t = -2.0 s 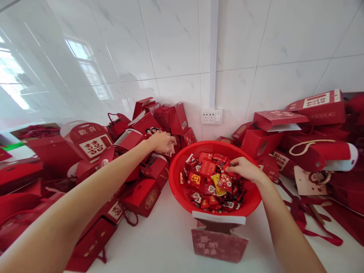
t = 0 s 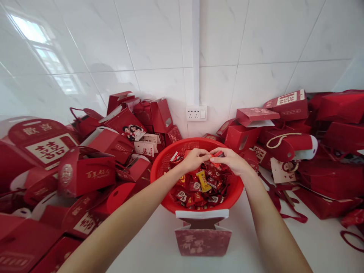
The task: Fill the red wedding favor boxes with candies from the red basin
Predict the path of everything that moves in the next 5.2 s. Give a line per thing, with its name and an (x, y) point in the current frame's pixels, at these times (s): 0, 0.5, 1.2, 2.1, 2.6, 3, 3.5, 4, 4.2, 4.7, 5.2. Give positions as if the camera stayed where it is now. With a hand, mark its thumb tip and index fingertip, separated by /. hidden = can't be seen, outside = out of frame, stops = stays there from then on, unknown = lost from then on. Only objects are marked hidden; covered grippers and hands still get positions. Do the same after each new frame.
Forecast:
left hand: (213, 156)/(212, 161) (212, 171)/(213, 169) (204, 178)/(209, 166) (204, 176)/(212, 173) (202, 161)/(202, 166) (209, 159)/(210, 158) (211, 162)/(214, 160) (198, 160)/(209, 148) (203, 162)/(210, 147) (208, 156)/(208, 148) (206, 154)/(203, 148)
right hand: (208, 160)/(210, 157) (209, 159)/(212, 158) (211, 160)/(212, 155) (211, 158)/(213, 153) (213, 156)/(213, 153) (211, 157)/(212, 153) (213, 155)/(214, 152) (211, 158)/(213, 155) (210, 162)/(213, 156) (211, 162)/(214, 155) (213, 155)/(215, 150)

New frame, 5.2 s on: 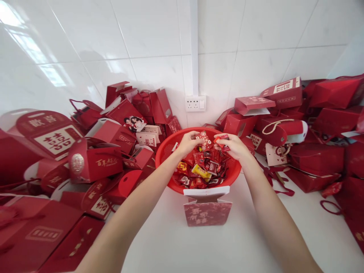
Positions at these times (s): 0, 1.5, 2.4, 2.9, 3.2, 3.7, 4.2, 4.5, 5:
left hand: (207, 141)/(203, 136) (208, 141)/(204, 140) (213, 143)/(208, 142) (212, 143)/(206, 138) (214, 144)/(206, 138) (213, 141)/(209, 138) (204, 159)/(208, 158) (207, 172)/(212, 164) (206, 167)/(212, 160)

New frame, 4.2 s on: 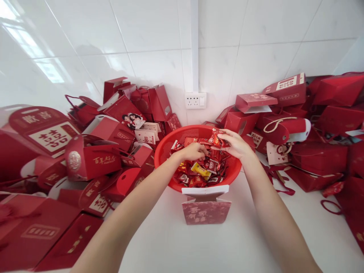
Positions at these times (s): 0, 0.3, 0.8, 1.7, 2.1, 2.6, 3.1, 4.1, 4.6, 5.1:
handful of red wrapped candies: (217, 139) (219, 139) (220, 137) (215, 139) (209, 146) (255, 142) (256, 162) (246, 219) (240, 191) (215, 172)
small red candy with gold print: hidden hidden hidden (221, 156) (239, 236) (239, 236) (239, 236) (238, 227) (209, 210) hidden
left hand: (203, 157)/(208, 156) (206, 170)/(211, 163) (205, 165)/(212, 158) (191, 149)/(199, 150) (196, 157)/(191, 140) (193, 161)/(194, 155) (205, 200)/(230, 192) (198, 211)/(210, 198) (199, 224)/(210, 189) (197, 223)/(209, 194)
right hand: (215, 136)/(217, 132) (216, 136)/(219, 134) (216, 136)/(218, 133) (213, 134)/(212, 132) (203, 141)/(205, 137) (238, 153)/(245, 144) (239, 177)/(238, 162) (248, 231)/(240, 226) (225, 204)/(223, 190) (196, 185)/(200, 171)

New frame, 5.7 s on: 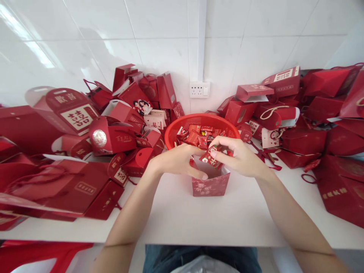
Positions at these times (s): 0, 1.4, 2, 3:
red floral favor box with white flap: (210, 180) (210, 176) (208, 171) (210, 176)
left hand: (207, 178)/(207, 166) (202, 164)/(216, 164) (198, 151)/(203, 156) (200, 161)/(199, 163)
right hand: (211, 152)/(211, 156) (222, 162)/(215, 149) (219, 151)/(230, 161) (213, 155)/(227, 162)

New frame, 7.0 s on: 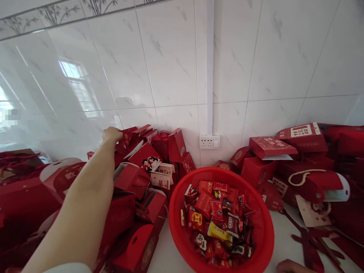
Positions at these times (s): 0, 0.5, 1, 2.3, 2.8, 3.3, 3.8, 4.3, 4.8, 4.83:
red floral favor box with white flap: (271, 148) (271, 148) (271, 148) (271, 148) (269, 145) (359, 231) outside outside outside outside

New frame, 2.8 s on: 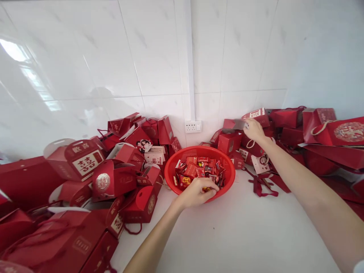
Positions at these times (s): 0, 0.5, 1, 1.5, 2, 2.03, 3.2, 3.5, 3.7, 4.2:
red floral favor box with white flap: (234, 125) (266, 155) (237, 215) (228, 220) (217, 228) (217, 227) (207, 222) stops
yellow wrapped candy: (204, 188) (204, 188) (204, 188) (204, 188) (204, 188) (204, 188) (204, 188) (207, 180) (203, 172) (207, 159)
left hand: (216, 191)/(221, 194) (216, 186)/(218, 186) (230, 196)/(235, 194) (220, 212)/(225, 197) (210, 202)/(212, 203) (209, 201)/(211, 202) (209, 194)/(213, 187) (204, 185)/(205, 181) (202, 177)/(199, 177) (211, 163)/(207, 165)
right hand: (246, 126)/(241, 122) (263, 144)/(273, 145) (237, 207)/(234, 198) (235, 195)/(238, 198) (225, 197)/(226, 198) (224, 193)/(225, 195) (209, 163)/(209, 166) (211, 163)/(210, 165) (210, 163)/(210, 165) (208, 168)/(206, 161)

